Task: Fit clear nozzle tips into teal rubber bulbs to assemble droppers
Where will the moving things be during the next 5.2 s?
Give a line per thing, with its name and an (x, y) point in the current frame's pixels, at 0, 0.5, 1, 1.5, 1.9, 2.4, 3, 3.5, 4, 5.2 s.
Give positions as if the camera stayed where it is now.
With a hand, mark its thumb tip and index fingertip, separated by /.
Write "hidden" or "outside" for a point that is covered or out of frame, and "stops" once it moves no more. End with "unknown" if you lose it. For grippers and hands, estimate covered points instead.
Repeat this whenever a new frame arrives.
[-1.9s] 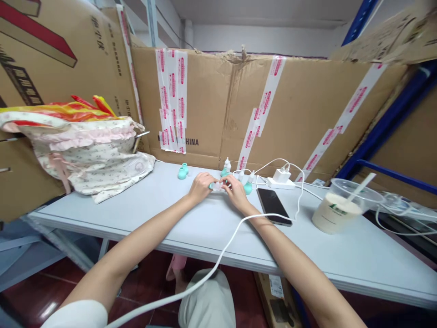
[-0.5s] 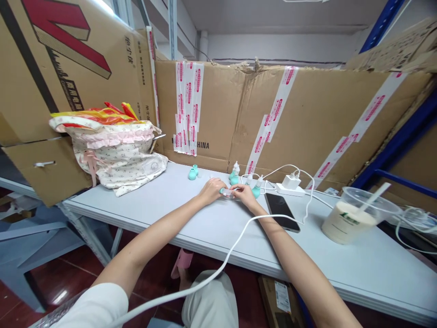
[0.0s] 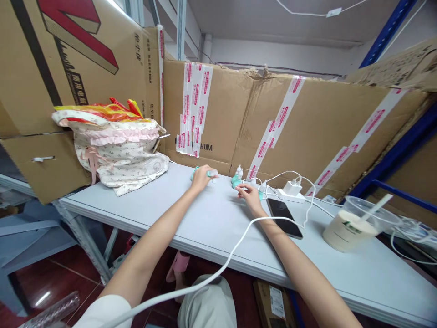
teal rubber bulb: (209, 174) (189, 166) (190, 165) (193, 168) (196, 170) (201, 173) (197, 168) (200, 170) (200, 173) (203, 187)
clear nozzle tip: (237, 189) (213, 180) (207, 175) (208, 175) (209, 177) (212, 181) stops
left hand: (217, 175)/(216, 173) (197, 164)/(195, 162) (199, 165)/(196, 166) (203, 168)/(197, 170) (205, 170)/(199, 172) (210, 174)/(205, 178) (205, 161)/(201, 170) (202, 160)/(200, 163) (203, 162)/(204, 167) (210, 181)/(209, 186)
right hand: (236, 187)/(236, 188) (214, 180)/(213, 180) (209, 176)/(207, 175) (208, 177)/(207, 174) (205, 170)/(201, 166) (208, 182)/(205, 177) (215, 183)/(216, 182) (215, 182)/(215, 181) (217, 183)/(218, 178) (212, 182)/(211, 182)

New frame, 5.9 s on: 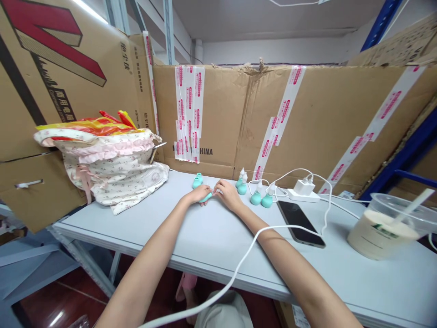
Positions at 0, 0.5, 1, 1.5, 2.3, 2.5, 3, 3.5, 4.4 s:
teal rubber bulb: (206, 197) (205, 197) (201, 199) stops
clear nozzle tip: (214, 191) (213, 191) (210, 195) stops
left hand: (212, 190)/(211, 195) (212, 189)/(211, 194) (209, 194)/(210, 199) (205, 196)/(204, 202) (205, 199)/(203, 203) (204, 199)/(202, 203) (207, 198)/(202, 203) (210, 197)/(205, 203) (206, 199)/(205, 204)
right hand: (213, 192)/(214, 192) (213, 191)/(214, 191) (212, 195)/(211, 196) (209, 197)/(208, 196) (210, 198)/(207, 200) (210, 197)/(206, 199) (210, 196)/(206, 198) (212, 195)/(210, 197) (211, 198)/(210, 200)

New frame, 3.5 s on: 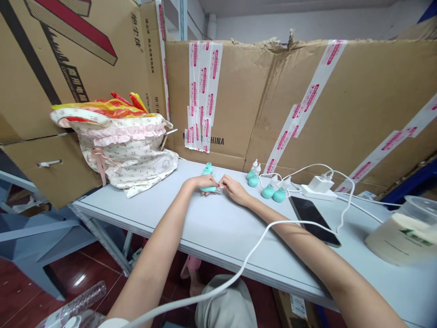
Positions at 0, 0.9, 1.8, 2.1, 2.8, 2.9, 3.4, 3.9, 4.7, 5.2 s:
teal rubber bulb: (209, 190) (209, 190) (201, 168) (200, 166) (200, 167) (200, 167) (215, 174) (213, 171) (204, 177) (203, 180)
clear nozzle tip: (219, 189) (218, 187) (227, 177) (222, 175) (224, 175) (224, 175) hidden hidden hidden (227, 179)
left hand: (221, 187)/(215, 194) (216, 189)/(215, 194) (207, 156)/(209, 166) (204, 155)/(207, 163) (205, 154)/(208, 164) (205, 155)/(208, 164) (221, 171)/(224, 172) (216, 163)/(214, 170) (209, 171)/(207, 169) (207, 177)/(204, 173)
right hand: (223, 186)/(221, 188) (221, 188)/(220, 191) (224, 172)/(225, 173) (222, 174)/(220, 174) (225, 178)/(223, 178) (225, 177)/(223, 177) (220, 165)/(219, 165) (223, 162)/(220, 160) (214, 178)/(214, 171) (246, 163)/(246, 164)

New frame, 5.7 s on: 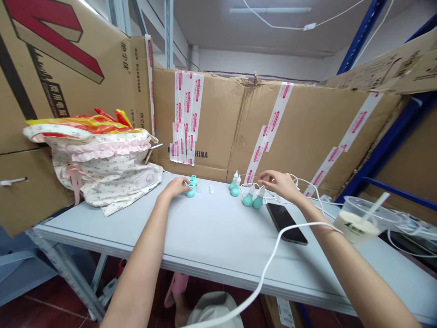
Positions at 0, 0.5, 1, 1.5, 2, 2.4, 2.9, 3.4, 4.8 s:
teal rubber bulb: (257, 202) (258, 203) (233, 206) (224, 198) (225, 199) (222, 199) (225, 203) (223, 203) (221, 202)
clear nozzle tip: (262, 191) (263, 192) (240, 200) (247, 189) (239, 194) (233, 194) (236, 197) (233, 198) (233, 199)
left hand: (193, 189)/(190, 185) (192, 188)/(188, 184) (243, 214)/(241, 214) (234, 196)/(229, 197) (232, 198)/(234, 190) (228, 195)/(231, 192) (228, 198)/(233, 195) (223, 199)/(229, 197) (216, 202)/(225, 197)
right hand: (259, 180)/(259, 179) (265, 193)/(263, 189) (242, 200)/(242, 198) (248, 188)/(244, 183) (241, 192)/(235, 195) (239, 195)/(237, 192) (237, 199)/(237, 196) (236, 197)/(236, 197) (234, 199)/(232, 198)

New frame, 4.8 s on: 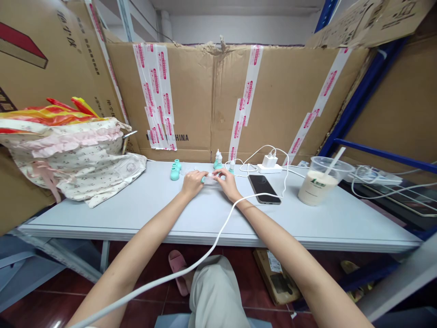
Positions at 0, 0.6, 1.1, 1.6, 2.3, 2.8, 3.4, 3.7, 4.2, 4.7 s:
teal rubber bulb: (203, 179) (202, 179) (164, 161) (166, 162) (170, 163) stops
clear nozzle tip: (212, 175) (217, 172) (200, 173) (190, 167) (190, 168) hidden hidden hidden hidden hidden
left hand: (199, 180)/(207, 175) (200, 177)/(207, 173) (170, 156)/(167, 157) (172, 158)/(171, 160) (175, 159)/(173, 162) stops
right hand: (214, 175)/(213, 175) (217, 171)/(217, 172) (199, 172)/(200, 173) (189, 165)/(190, 167) (188, 168)/(189, 168) (189, 165)/(190, 167) (189, 171)/(190, 170) (189, 169)/(191, 168) stops

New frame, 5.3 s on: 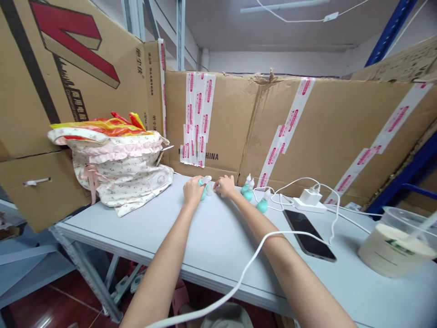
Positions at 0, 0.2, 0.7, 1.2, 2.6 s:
teal rubber bulb: (201, 182) (201, 183) (202, 183) (212, 189) (209, 192)
left hand: (206, 180)/(204, 182) (206, 180)/(204, 182) (208, 180)/(205, 183) (221, 190)/(216, 191) (210, 174)/(215, 184)
right hand: (216, 190)/(215, 189) (216, 190)/(216, 189) (217, 182)/(216, 181) (222, 194)/(219, 191) (225, 199)/(226, 198)

